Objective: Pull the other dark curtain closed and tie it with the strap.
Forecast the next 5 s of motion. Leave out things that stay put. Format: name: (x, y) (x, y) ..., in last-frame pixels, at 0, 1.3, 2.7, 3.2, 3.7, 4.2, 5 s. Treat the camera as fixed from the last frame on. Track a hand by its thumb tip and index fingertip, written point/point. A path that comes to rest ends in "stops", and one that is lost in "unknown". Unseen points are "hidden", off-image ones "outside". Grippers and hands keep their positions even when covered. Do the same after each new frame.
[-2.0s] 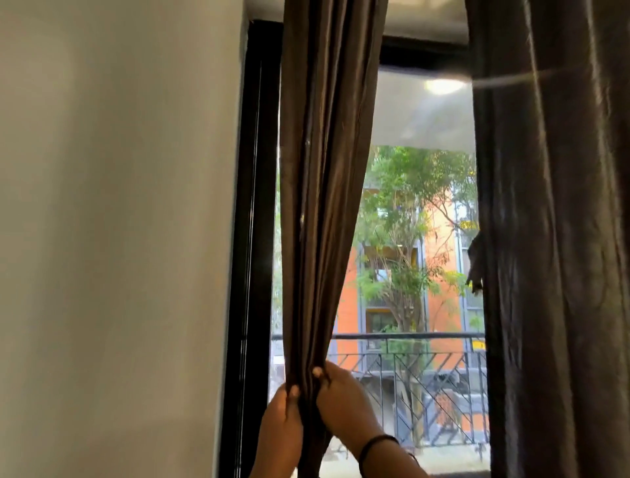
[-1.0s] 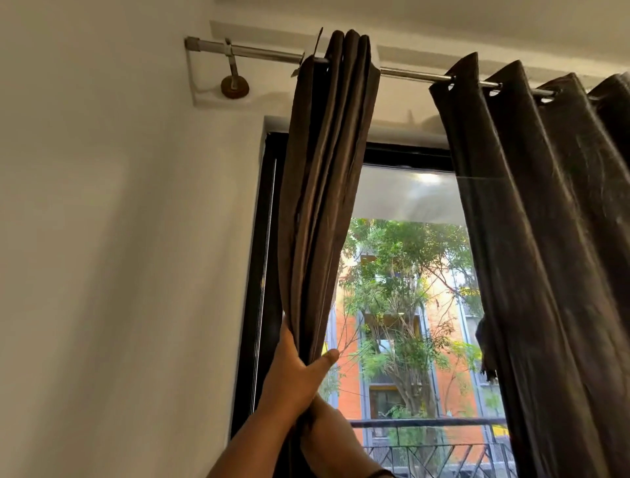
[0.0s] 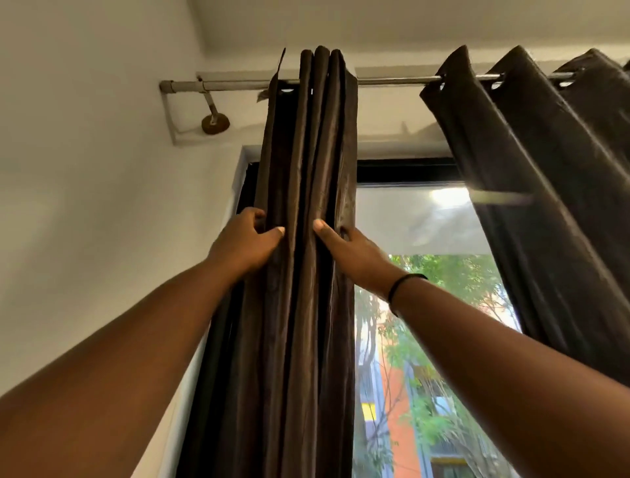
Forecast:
matte dark brown curtain: (300, 276) (219, 263) outside outside (320, 136) stops
left hand: (286, 226)/(266, 211) (195, 204)/(210, 204) outside unknown
right hand: (316, 219)/(329, 230) (200, 185)/(205, 165) outside unknown

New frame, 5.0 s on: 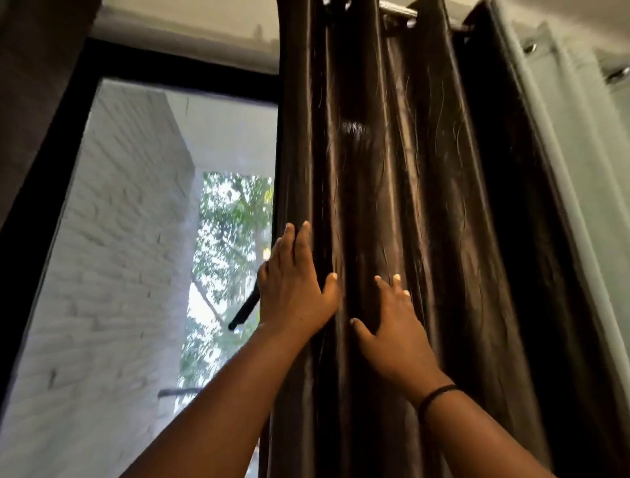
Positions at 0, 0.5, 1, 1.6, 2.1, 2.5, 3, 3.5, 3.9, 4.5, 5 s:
glossy patterned dark brown curtain: (413, 246) (384, 196) (384, 185) (377, 181) (382, 196) (416, 196) (446, 210) (405, 189) (390, 190) (406, 193) (407, 187)
left hand: (335, 271)/(303, 219) (305, 176)/(283, 132) (303, 164)/(299, 166) (275, 145)/(268, 116) (350, 159)/(312, 146) (370, 156)/(365, 105) (431, 163)/(428, 160) (360, 143)/(337, 132) (352, 142)/(337, 137) (414, 136)/(374, 124) (386, 130)/(385, 129)
right hand: (351, 318)/(380, 273) (363, 182)/(397, 166) (335, 152)/(336, 150) (278, 125)/(274, 133) (404, 146)/(426, 130) (419, 148)/(414, 150) (448, 148)/(440, 147) (360, 122)/(358, 124) (356, 114)/(363, 141) (451, 136)/(467, 127) (451, 128)/(452, 127)

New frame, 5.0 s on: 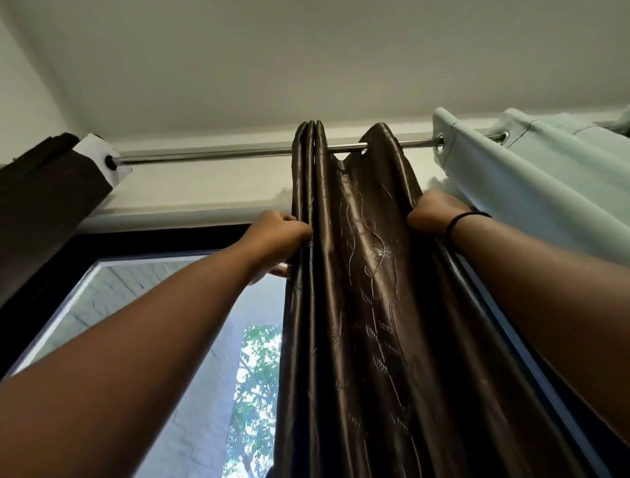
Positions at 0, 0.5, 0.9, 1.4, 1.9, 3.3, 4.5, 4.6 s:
glossy patterned dark brown curtain: (379, 306) (334, 307) (341, 310) (346, 391) outside outside outside outside
dark fabric tie strap: outside outside outside outside outside outside (319, 452) (324, 442)
left hand: (309, 237)/(312, 237) (304, 253)/(315, 247) (318, 260)/(330, 256) (350, 339)/(345, 324) outside (396, 417)/(403, 456) (345, 451)/(315, 446) (342, 455)/(300, 440)
right hand: (416, 219)/(417, 217) (302, 207)/(298, 216) (325, 225)/(312, 232) (332, 324)/(375, 305) outside (346, 474)/(332, 461) outside (372, 465)/outside

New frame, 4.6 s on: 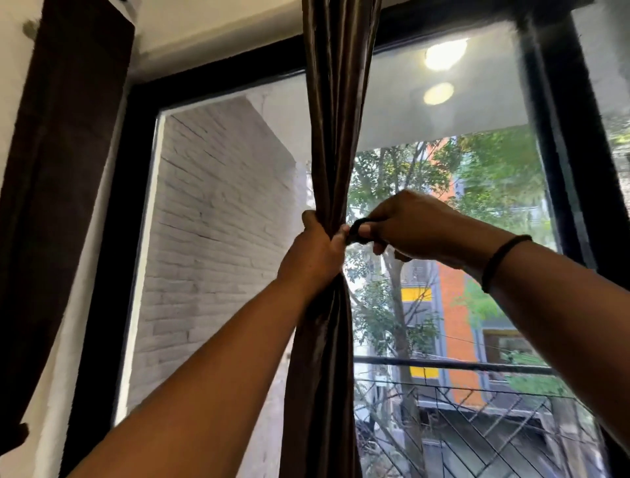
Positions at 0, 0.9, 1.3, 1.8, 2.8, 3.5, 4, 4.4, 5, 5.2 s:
glossy patterned dark brown curtain: (330, 246) (287, 278) (303, 272) (328, 265) (307, 259) (317, 258) (318, 260) (321, 270) (316, 271) (310, 266)
dark fabric tie strap: (358, 231) (309, 237) (339, 236) (340, 226) (337, 203) (331, 204) (337, 215) (339, 228) (341, 232) (341, 236)
left hand: (348, 224)/(322, 219) (328, 246)/(326, 249) (335, 236)/(336, 258) (338, 251)/(346, 225) (347, 199)/(355, 212) (343, 198)/(328, 198) (341, 211)/(329, 212) (336, 239)/(336, 221) (331, 244)/(340, 233) (351, 255)/(342, 242)
right hand: (358, 223)/(358, 236) (284, 218)/(299, 233) (329, 219)/(337, 228) (364, 236)/(355, 234) (366, 198)/(367, 195) (340, 218)/(334, 196) (346, 219)/(340, 220) (339, 235)/(341, 234) (357, 226)/(358, 234) (361, 229)/(361, 238)

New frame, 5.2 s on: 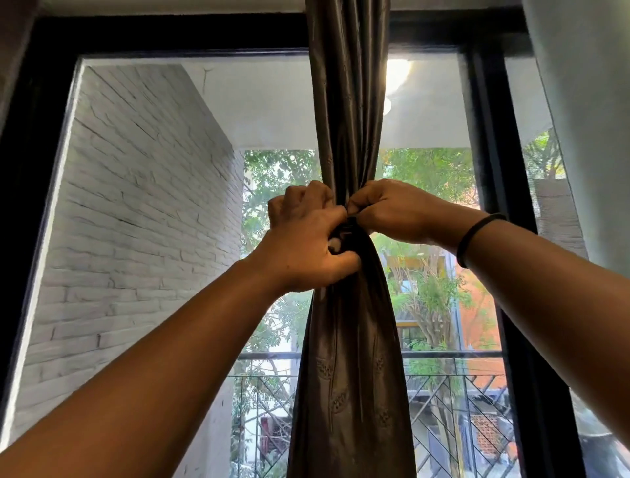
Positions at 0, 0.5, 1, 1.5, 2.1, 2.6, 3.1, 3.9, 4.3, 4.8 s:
glossy patterned dark brown curtain: (354, 251) (359, 247) (359, 247) (359, 247) (359, 247) (347, 244) (337, 269) (328, 261) (338, 264) (335, 255)
dark fabric tie strap: (348, 225) (339, 220) (358, 224) (326, 229) (340, 223) (333, 206) (326, 215) (321, 206) (330, 211) (327, 202)
left hand: (354, 246)/(340, 232) (324, 221)/(309, 225) (344, 258)/(324, 284) (299, 272)/(303, 302) (310, 227)/(312, 240) (349, 201)/(347, 211) (338, 235)/(329, 232) (331, 203)/(317, 206) (344, 205)/(332, 209) (333, 201)/(319, 207)
right hand: (360, 221)/(361, 229) (358, 227)/(348, 218) (381, 194)/(374, 193) (357, 194)/(352, 193) (352, 226)/(357, 221) (335, 184)/(351, 189) (333, 225)/(340, 230) (320, 166)/(325, 186) (361, 170)/(349, 176) (342, 162)/(333, 177)

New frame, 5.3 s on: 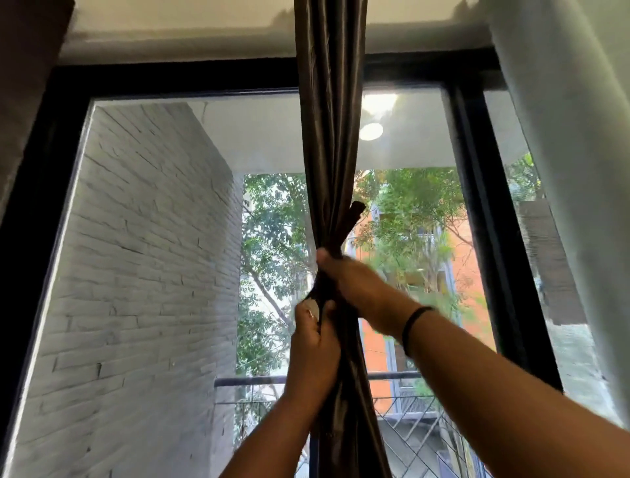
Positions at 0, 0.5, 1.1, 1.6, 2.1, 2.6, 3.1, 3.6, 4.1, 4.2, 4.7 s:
glossy patterned dark brown curtain: (335, 261) (328, 220) (344, 269) (349, 346) (334, 363) (329, 400) (405, 413) outside outside outside outside
left hand: (331, 299)/(329, 297) (320, 307)/(329, 302) (336, 248)/(336, 260) (319, 372)/(328, 385) (288, 383)/(295, 395) (280, 395)/(286, 409) (260, 392)/(269, 413) outside outside outside outside
right hand: (317, 250)/(316, 272) (321, 267)/(319, 279) (330, 284)/(325, 276) (352, 388)/(345, 407) (352, 415)/(344, 405) (381, 403)/(378, 416) (464, 405)/(460, 419) outside outside outside outside

